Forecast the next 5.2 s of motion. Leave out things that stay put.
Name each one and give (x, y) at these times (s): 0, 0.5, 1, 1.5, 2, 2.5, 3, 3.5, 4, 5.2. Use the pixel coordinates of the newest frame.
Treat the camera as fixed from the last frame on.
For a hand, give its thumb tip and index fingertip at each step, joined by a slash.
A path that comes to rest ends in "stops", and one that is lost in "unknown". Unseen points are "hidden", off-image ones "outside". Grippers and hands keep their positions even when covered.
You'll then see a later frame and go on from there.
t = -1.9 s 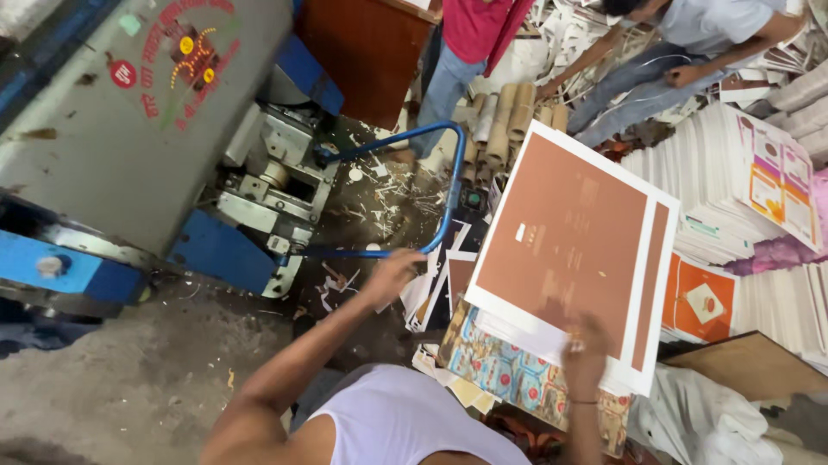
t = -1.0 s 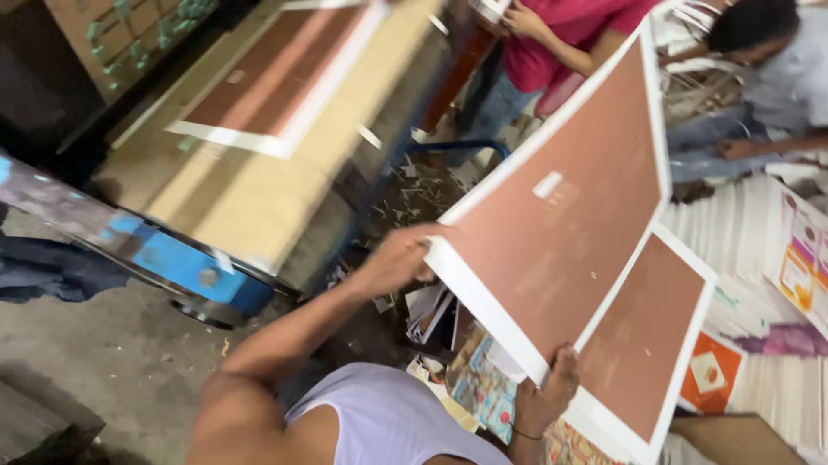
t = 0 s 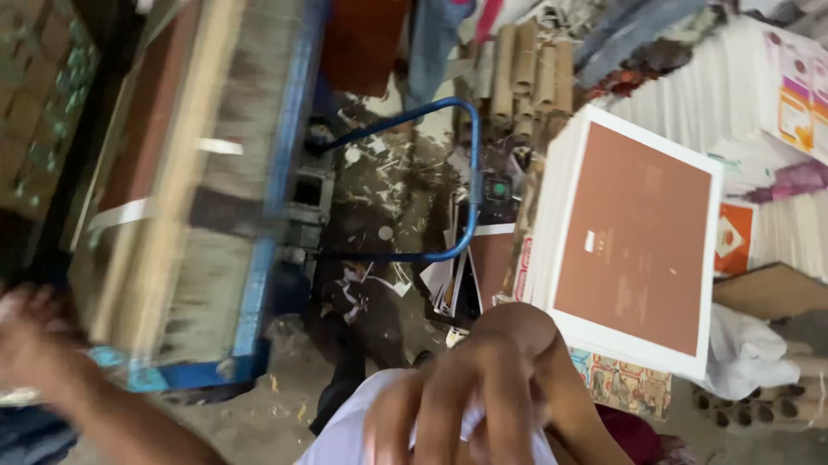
brown printed sheet with white border: (637, 240) (637, 240) (637, 240) (637, 240) (637, 240) (637, 240) (637, 240) (667, 266) (540, 163) hidden
left hand: (40, 318)/(34, 304) (339, 320)/(336, 313) (586, 374)/(589, 359) (527, 406)/(527, 391) (526, 394)/(526, 381) (479, 371)/(492, 365) (563, 326)/(558, 300) (647, 360)/(631, 318) (393, 297)/(405, 273) unknown
right hand: (540, 401)/outside outside outside outside outside (755, 372)/(774, 353) (774, 376)/(819, 375) (635, 400)/(668, 373) (578, 356)/(590, 334) (466, 374)/(464, 368)

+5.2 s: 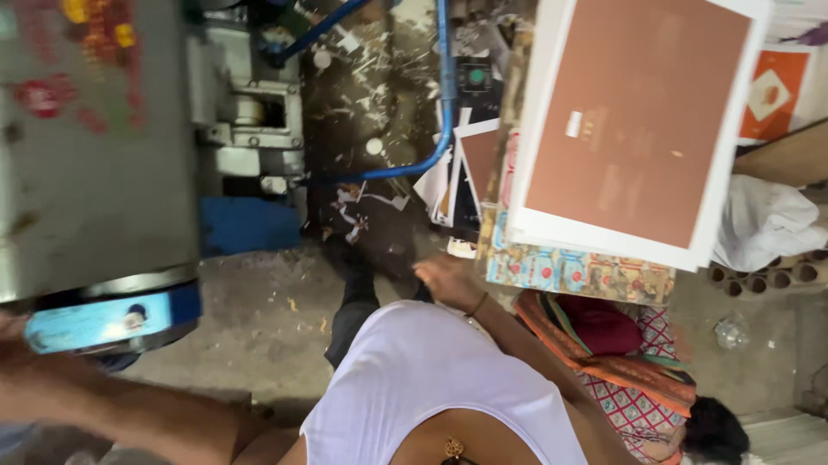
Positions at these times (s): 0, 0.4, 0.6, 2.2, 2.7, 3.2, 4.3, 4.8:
brown printed sheet with white border: (637, 119) (637, 119) (667, 123) outside hidden hidden hidden hidden
brown printed sheet with white border: hidden hidden hidden (644, 115) (644, 115) (625, 92) (231, 76) hidden
right hand: (423, 272)/(421, 266) (683, 229)/(710, 201) (649, 228)/(675, 207) (360, 208)/(365, 189) (563, 247)/(570, 230) (578, 244)/(614, 214) (302, 176)/(283, 152) (538, 233)/(542, 227)

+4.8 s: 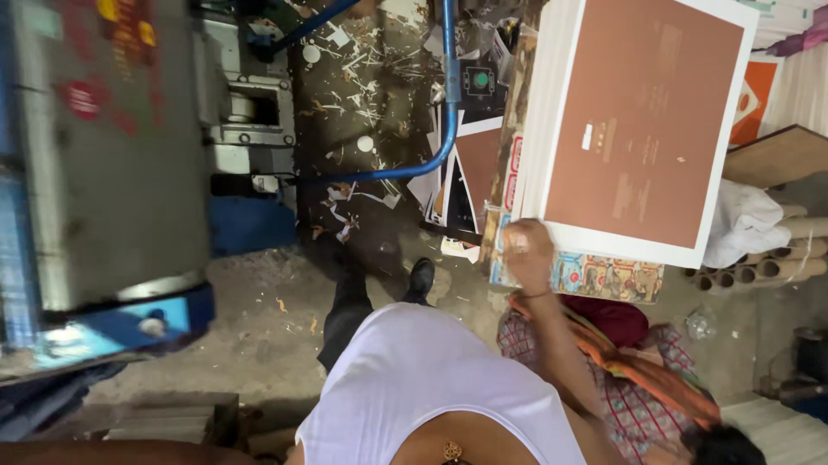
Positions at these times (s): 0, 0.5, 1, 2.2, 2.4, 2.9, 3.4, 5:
brown printed sheet with white border: (643, 129) (643, 129) (596, 90) (632, 86) (639, 85) (656, 91) (621, 113) hidden
right hand: (516, 230)/(519, 224) (667, 202)/(705, 187) (541, 213)/(565, 178) (568, 185)/(577, 157) (559, 185)/(579, 154) (651, 172)/(647, 142) (571, 240)/(598, 211) (440, 250)/(426, 233)

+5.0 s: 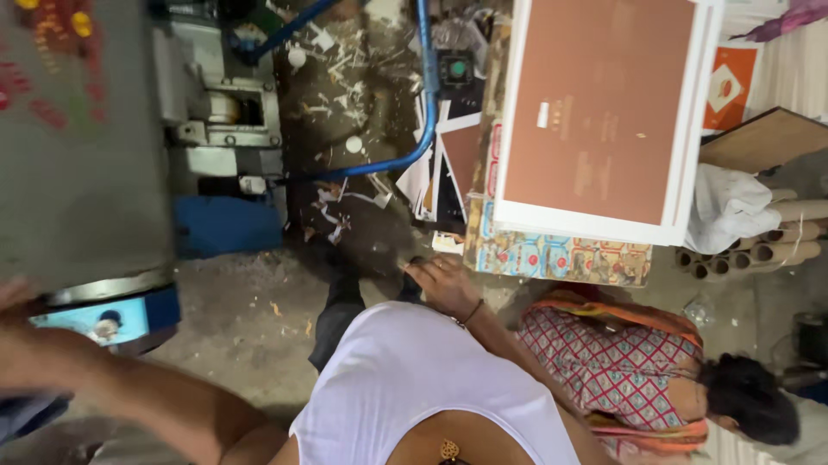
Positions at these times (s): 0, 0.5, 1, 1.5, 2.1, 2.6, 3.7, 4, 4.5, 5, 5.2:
brown printed sheet with white border: (598, 110) (616, 91) (587, 115) (167, 33) outside outside outside outside hidden hidden hidden
brown printed sheet with white border: hidden hidden (615, 100) (615, 100) (615, 100) (593, 82) (486, 44) (209, 20) outside stops
left hand: (51, 264)/(46, 251) (500, 173)/(479, 144) (496, 184)/(500, 142) (156, 163)/(148, 146) unknown
right hand: (435, 277)/(421, 259) (628, 198)/(670, 173) (576, 232)/(599, 205) (355, 170)/(331, 135) (424, 177)/(427, 175) (656, 172)/(697, 173) (529, 218)/(551, 189) (325, 142)/(301, 113) (359, 182)/(368, 172) (654, 161)/(707, 148) (638, 191)/(684, 180)

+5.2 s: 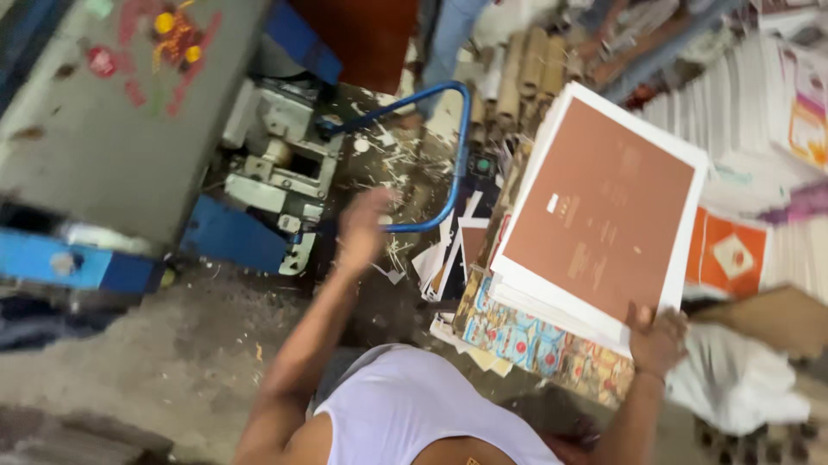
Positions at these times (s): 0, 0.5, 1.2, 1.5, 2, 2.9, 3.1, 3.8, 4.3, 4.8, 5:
brown printed sheet with white border: (598, 213) (581, 192) (581, 202) (586, 200) (584, 211) (573, 199) (551, 188) (273, 79) (137, 56) stops
brown printed sheet with white border: hidden hidden hidden hidden hidden hidden (641, 222) (641, 222) (533, 164) (591, 202) (599, 207)
left hand: (375, 221)/(388, 203) (504, 232)/(492, 199) (508, 250)/(494, 220) (515, 270)/(495, 233) (513, 269)/(500, 238) (503, 230)/(498, 191) (506, 219)/(527, 208) (199, 153)/(198, 149) (10, 186)/(21, 191) (358, 211)/(371, 206) (473, 245)/(481, 227)
right hand: (631, 303)/(677, 303) (506, 291)/(533, 261) (649, 294)/(662, 303) (660, 296)/(654, 306) (650, 292)/(654, 312) (521, 294)/(544, 270) (558, 309)/(588, 292) (343, 171)/(327, 141) (525, 251)/(537, 239) (549, 299)/(567, 274) (648, 304)/(677, 284)

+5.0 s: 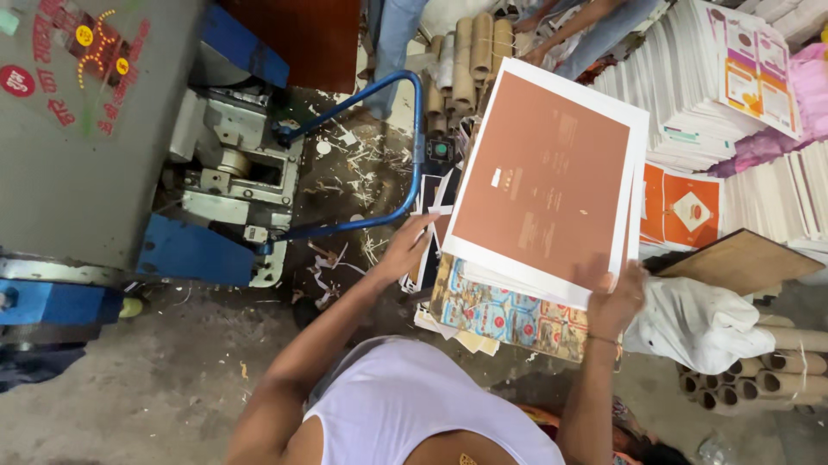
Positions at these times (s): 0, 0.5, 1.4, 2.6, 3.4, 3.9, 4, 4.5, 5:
brown printed sheet with white border: (546, 183) (535, 200) (205, 99) hidden (149, 85) (149, 85) hidden hidden hidden
brown printed sheet with white border: hidden hidden (558, 183) (558, 183) (400, 91) (187, 82) (150, 81) hidden hidden
left hand: (428, 233)/(435, 214) (471, 232)/(470, 188) (96, 175)/(96, 170) (446, 237)/(439, 210) (242, 177)/(250, 155) (76, 157)/(68, 155) (48, 160)/(42, 160) outside (450, 240)/(442, 211)
right hand: (605, 276)/(631, 254) (506, 298)/(531, 274) (254, 173)/(238, 151) (573, 279)/(621, 269) (409, 236)/(417, 208) (236, 160)/(222, 136) (250, 162)/(245, 141) (348, 279)/(347, 272) (549, 261)/(573, 244)

